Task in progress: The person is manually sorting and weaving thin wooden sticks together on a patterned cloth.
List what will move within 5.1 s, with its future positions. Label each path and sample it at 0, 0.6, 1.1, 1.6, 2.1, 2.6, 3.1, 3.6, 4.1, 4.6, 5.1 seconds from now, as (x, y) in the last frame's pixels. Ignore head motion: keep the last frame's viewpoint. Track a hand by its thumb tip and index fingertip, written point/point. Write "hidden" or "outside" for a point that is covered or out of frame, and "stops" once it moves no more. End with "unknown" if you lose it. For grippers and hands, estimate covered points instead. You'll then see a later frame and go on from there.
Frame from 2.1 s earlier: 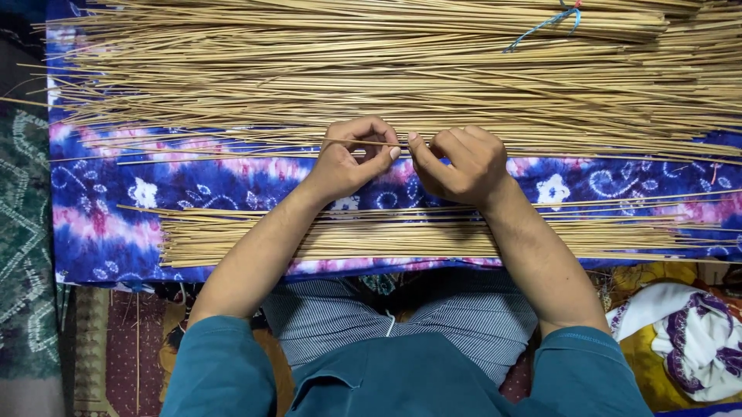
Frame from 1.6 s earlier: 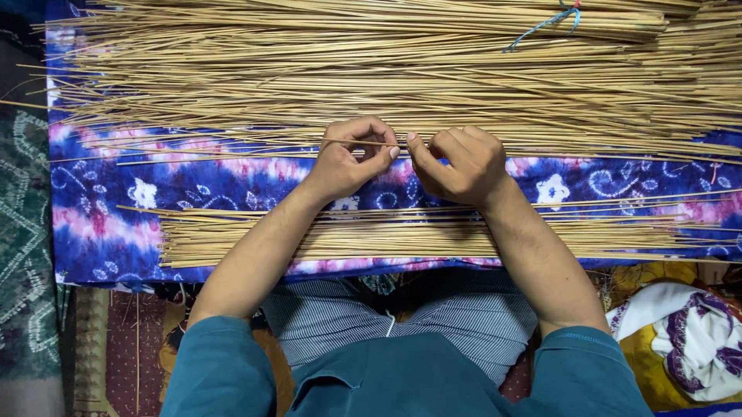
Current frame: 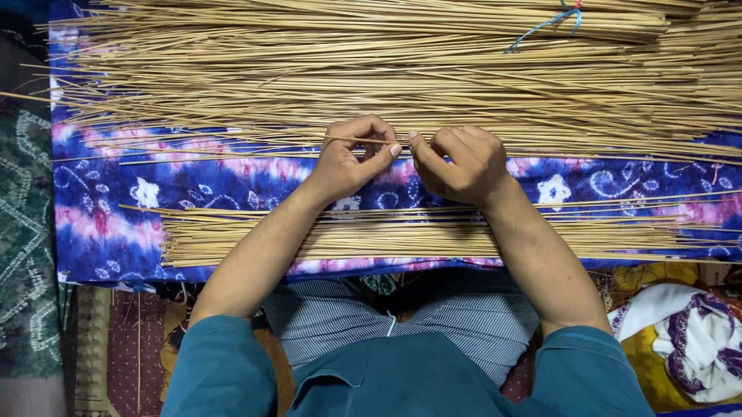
long thin wooden stick: (203, 122) (202, 128) (202, 137) (201, 119) (201, 115) (200, 126) (194, 126) (196, 151) (197, 141) (195, 126) (193, 141)
left hand: (400, 148)/(396, 149) (401, 144)/(397, 148) (400, 145)/(399, 149) (396, 137)/(397, 133) (398, 137)/(401, 134) (400, 140)/(401, 135) (381, 132)/(378, 134) (395, 144)/(389, 149) (392, 147)/(382, 158) (392, 145)/(383, 161) (386, 136)/(375, 152)
right hand: (423, 144)/(415, 138) (432, 145)/(413, 135) (439, 145)/(410, 133) (436, 140)/(417, 133) (437, 139)/(415, 129) (433, 139)/(419, 134) (426, 135)/(421, 134) (418, 138)/(413, 143) (411, 140)/(408, 146) (414, 142)/(408, 144) (419, 139)/(419, 135)

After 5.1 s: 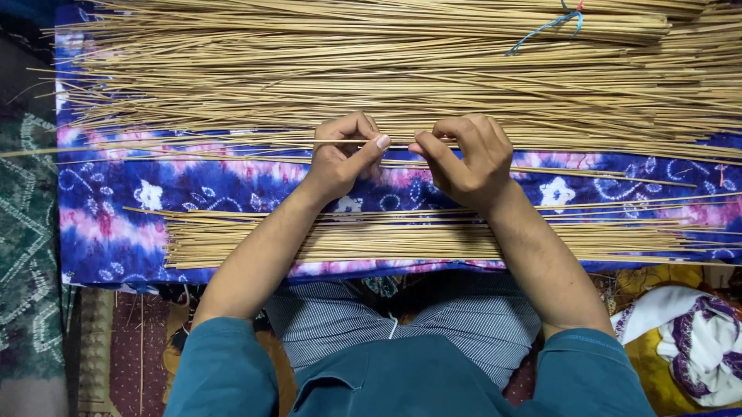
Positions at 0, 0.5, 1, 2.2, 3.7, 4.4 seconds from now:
long thin wooden stick: (197, 142) (196, 154) (200, 183) (200, 167) (199, 157) (197, 150)
left hand: (388, 137)/(377, 153) (390, 144)/(378, 154) (396, 150)/(389, 163) (397, 152)/(384, 171) (399, 152)/(387, 169) (389, 138)/(377, 160)
right hand: (421, 140)/(421, 136) (421, 144)/(420, 148) (417, 147)/(417, 154) (410, 151)/(416, 160) (424, 158)/(412, 163) (419, 149)/(415, 149)

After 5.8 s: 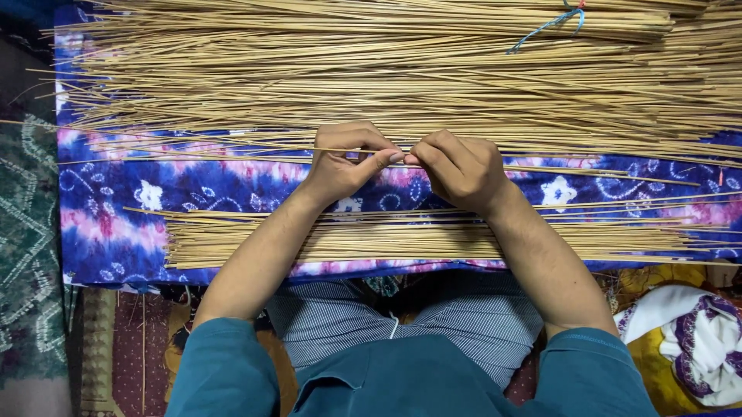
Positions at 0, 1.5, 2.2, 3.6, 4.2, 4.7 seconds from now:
long thin wooden stick: (199, 139) (195, 98) (196, 103) (197, 88) (198, 102) (199, 105)
left hand: (401, 152)/(397, 152) (383, 128)/(385, 128) (382, 131)/(393, 129) (378, 140)/(382, 146) (380, 138)/(385, 143) (382, 141)/(379, 149)
right hand: (417, 151)/(418, 153) (440, 138)/(423, 136) (441, 135)/(417, 136) (437, 139)/(403, 128) stops

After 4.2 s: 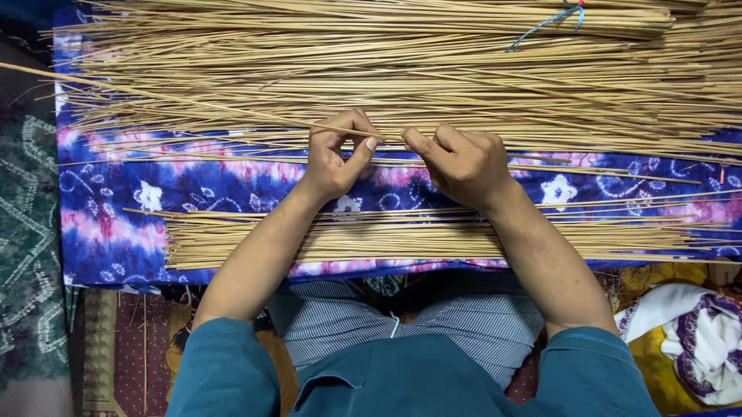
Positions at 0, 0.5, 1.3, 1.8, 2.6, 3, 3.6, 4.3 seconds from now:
left hand: (378, 137)/(383, 143) (380, 140)/(378, 149) (380, 141)/(380, 148) (381, 145)/(376, 157) (379, 142)/(380, 153) (380, 141)/(381, 152) stops
right hand: (431, 137)/(398, 125) (430, 139)/(397, 128) (431, 140)/(400, 129) (429, 142)/(400, 131) (431, 140)/(400, 130) (431, 139)/(398, 129) (435, 137)/(403, 127) (444, 132)/(413, 131)

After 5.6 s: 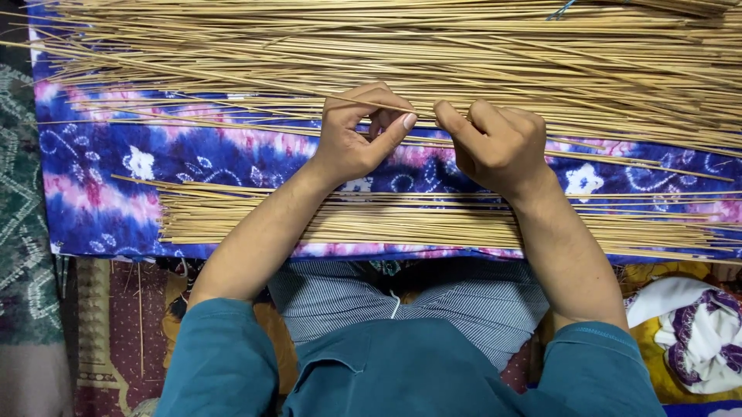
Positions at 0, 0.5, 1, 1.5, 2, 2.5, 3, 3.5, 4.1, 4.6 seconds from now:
long thin wooden stick: (209, 74) (208, 79) (211, 78) (211, 56) (220, 32) (204, 29) (197, 35) (229, 32) (227, 29) (205, 20)
left hand: (412, 119)/(417, 115) (411, 120)/(408, 121) (411, 120)/(405, 125) (410, 114)/(410, 115) (405, 110)/(402, 116) (405, 112)/(397, 121) (405, 111)/(393, 122) (412, 116)/(412, 114) (409, 109)/(409, 102) (405, 110)/(406, 104)
right hand: (469, 114)/(435, 105) (471, 120)/(432, 106) (470, 119)/(427, 108) (463, 113)/(432, 103) (454, 117)/(426, 104) (450, 118)/(423, 104) (451, 119)/(422, 104) (445, 113)/(424, 107) stops

